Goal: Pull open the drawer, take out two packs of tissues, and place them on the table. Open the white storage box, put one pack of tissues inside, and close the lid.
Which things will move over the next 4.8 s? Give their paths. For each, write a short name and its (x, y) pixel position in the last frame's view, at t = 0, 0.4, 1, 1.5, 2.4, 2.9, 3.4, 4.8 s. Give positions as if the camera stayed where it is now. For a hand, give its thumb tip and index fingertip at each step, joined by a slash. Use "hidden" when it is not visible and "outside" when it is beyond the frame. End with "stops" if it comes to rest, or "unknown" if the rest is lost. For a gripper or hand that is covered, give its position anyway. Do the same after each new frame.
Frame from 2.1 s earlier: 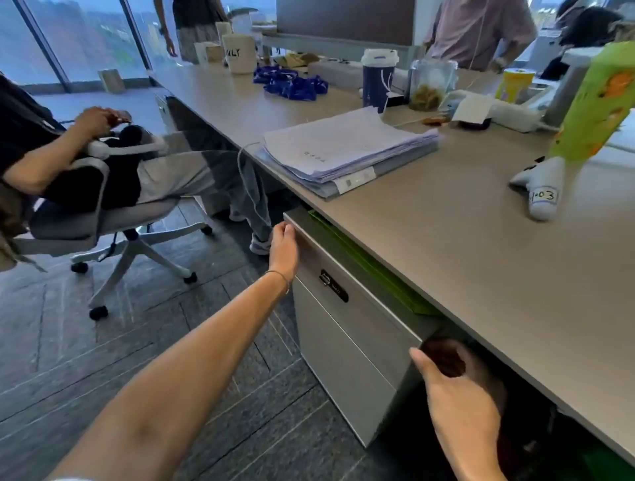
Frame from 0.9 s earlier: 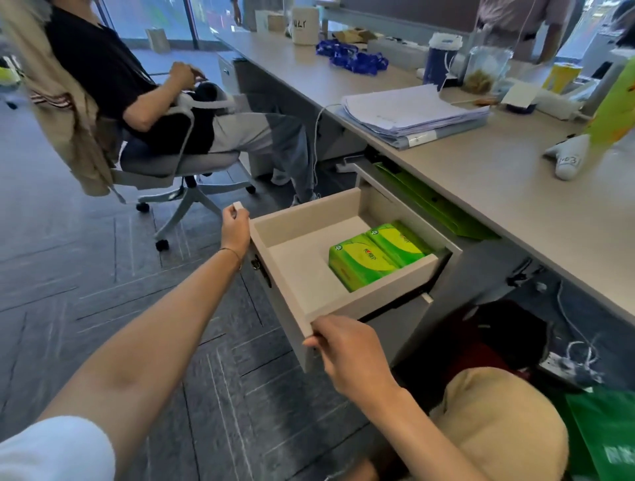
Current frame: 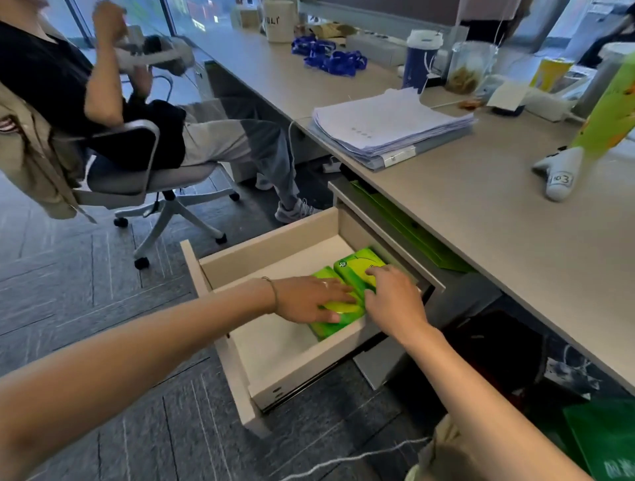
green tissue pack: (362, 271) (350, 271) (346, 254) (431, 206) (616, 231) stops
green tissue pack: (333, 303) (300, 300) (293, 306) (326, 255) (450, 196) (419, 186) stops
left hand: (338, 316)/(353, 295) (302, 313)/(315, 283) (272, 334)/(308, 278) (332, 289)/(334, 213) (511, 201)/(526, 138) outside outside outside
right hand: (368, 290)/(368, 275) (342, 296)/(348, 268) (336, 275)/(344, 227) (437, 245)/(460, 152) outside outside outside outside

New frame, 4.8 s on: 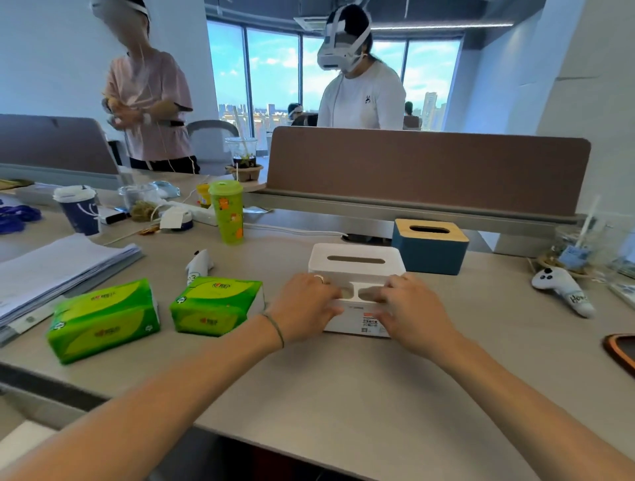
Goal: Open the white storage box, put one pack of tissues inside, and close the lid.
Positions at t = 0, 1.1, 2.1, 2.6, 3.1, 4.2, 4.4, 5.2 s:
green tissue pack: (217, 305) (217, 305) (217, 305) (217, 305) (217, 305) (249, 257) (300, 240) (359, 261)
white slotted box lid: (356, 270) (358, 264) (500, 323) (497, 332) (489, 328) stops
left hand: (343, 302)/(339, 295) (353, 275)/(350, 273) (504, 336)/(498, 333) (492, 340)/(492, 340) (344, 262)/(350, 256) (229, 240)/(232, 223) (279, 223)/(282, 208) (340, 248)/(339, 244)
right hand: (373, 306)/(361, 286) (381, 277)/(382, 277) (541, 348)/(539, 346) (531, 358)/(526, 352) (370, 282)/(366, 260) (255, 284)/(265, 225) (313, 265)/(312, 207) (363, 284)/(362, 239)

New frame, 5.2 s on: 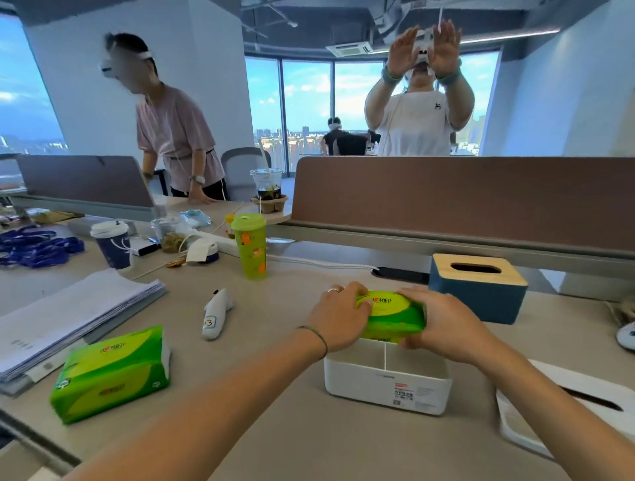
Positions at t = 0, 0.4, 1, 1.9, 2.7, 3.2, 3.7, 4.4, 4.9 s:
green tissue pack: (389, 315) (387, 322) (387, 322) (387, 322) (387, 322) (387, 322) (385, 315) (349, 251) (339, 248)
white storage box: (388, 369) (388, 369) (388, 369) (388, 369) (388, 369) (388, 369) (385, 365) (344, 288) (336, 279)
white slotted box lid: (570, 412) (570, 412) (583, 421) (403, 317) (386, 325) (384, 326) (384, 325) (348, 262) (339, 256)
left hand: (367, 297)/(367, 290) (448, 314)/(447, 301) (566, 424)/(564, 388) (394, 319)/(403, 297) (370, 330)/(375, 311) (371, 310)/(370, 289) (352, 309)/(354, 292) (341, 255)/(331, 242) (330, 249)/(329, 244)
right hand: (395, 343)/(393, 285) (482, 327)/(477, 283) (620, 410)/(595, 369) (425, 327)/(416, 287) (398, 334)/(387, 312) (392, 313)/(399, 290) (415, 313)/(421, 287) (357, 260)/(375, 242) (348, 254)/(354, 249)

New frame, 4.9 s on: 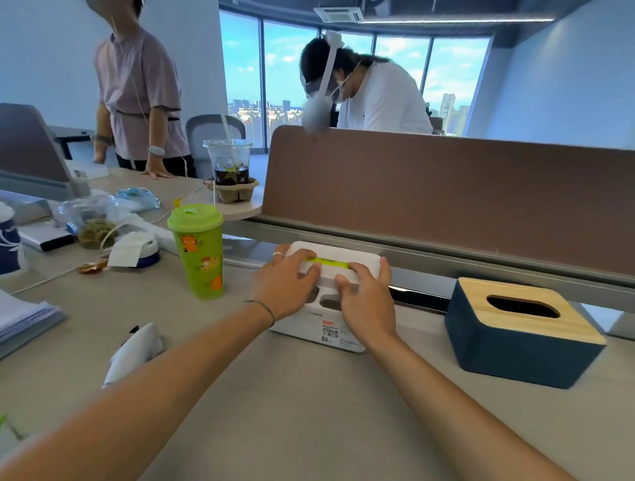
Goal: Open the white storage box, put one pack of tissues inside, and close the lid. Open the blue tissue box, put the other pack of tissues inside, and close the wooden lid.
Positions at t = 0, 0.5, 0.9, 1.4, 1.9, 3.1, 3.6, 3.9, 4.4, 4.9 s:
blue tissue box: (520, 342) (520, 342) (513, 343) (519, 370) outside outside outside stops
wooden slotted lid: (526, 308) (526, 308) (528, 308) (559, 332) outside hidden hidden hidden hidden hidden
left hand: (316, 264)/(313, 254) (428, 256)/(423, 233) (492, 306)/(478, 286) (505, 333)/(502, 298) outside/(434, 400) (357, 429)/(396, 430) (359, 391)/(381, 379) outside/(561, 418) outside outside
right hand: (342, 274)/(349, 264) (439, 287)/(441, 251) (541, 324)/(536, 302) (537, 351)/(541, 346) outside/(512, 457) outside outside outside outside outside

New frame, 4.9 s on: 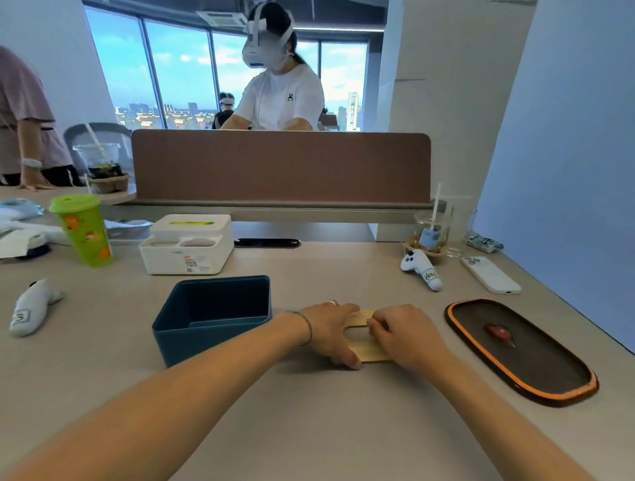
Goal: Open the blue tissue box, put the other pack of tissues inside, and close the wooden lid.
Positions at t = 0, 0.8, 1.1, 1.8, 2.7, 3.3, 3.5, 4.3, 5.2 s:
green tissue pack: outside outside outside outside (95, 281) (214, 299) (212, 306) (204, 314) (204, 314)
left hand: (364, 364)/(360, 305) (154, 283)/(152, 258) outside outside (73, 264)/(77, 244) (193, 273)/(199, 270) (196, 287)/(200, 290) (309, 292)/(312, 278) (367, 360)/(364, 301)
right hand: (370, 320)/(381, 337) (173, 279)/(184, 250) (16, 308)/(31, 273) outside (97, 276)/(110, 245) (228, 284)/(223, 280) (221, 292)/(230, 308) (332, 282)/(323, 288) (387, 301)/(380, 292)

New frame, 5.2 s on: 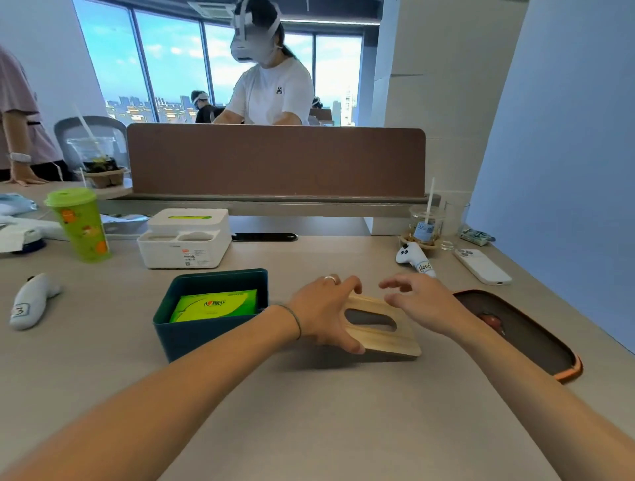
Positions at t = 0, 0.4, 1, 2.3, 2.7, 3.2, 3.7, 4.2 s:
green tissue pack: (213, 307) (213, 307) (213, 307) (213, 307) (213, 307) (220, 286) (266, 225) (266, 221)
blue tissue box: (211, 315) (211, 315) (211, 315) (211, 315) (211, 315) (240, 316) (271, 253) (271, 245)
wooden slotted lid: (375, 323) (307, 287) (218, 289) (221, 292) (224, 293) (233, 284) (271, 228) (268, 222)
left hand: (364, 349)/(361, 293) (290, 316)/(284, 263) (196, 317)/(204, 266) (199, 314)/(208, 276) (201, 313)/(209, 279) (236, 305)/(221, 263) (265, 253)/(264, 214) (260, 243)/(261, 211)
right hand: (383, 293)/(376, 284) (329, 324)/(318, 252) (242, 318)/(230, 252) (241, 317)/(243, 296) (243, 314)/(230, 280) (226, 319)/(246, 262) (265, 246)/(283, 214) (264, 238)/(277, 212)

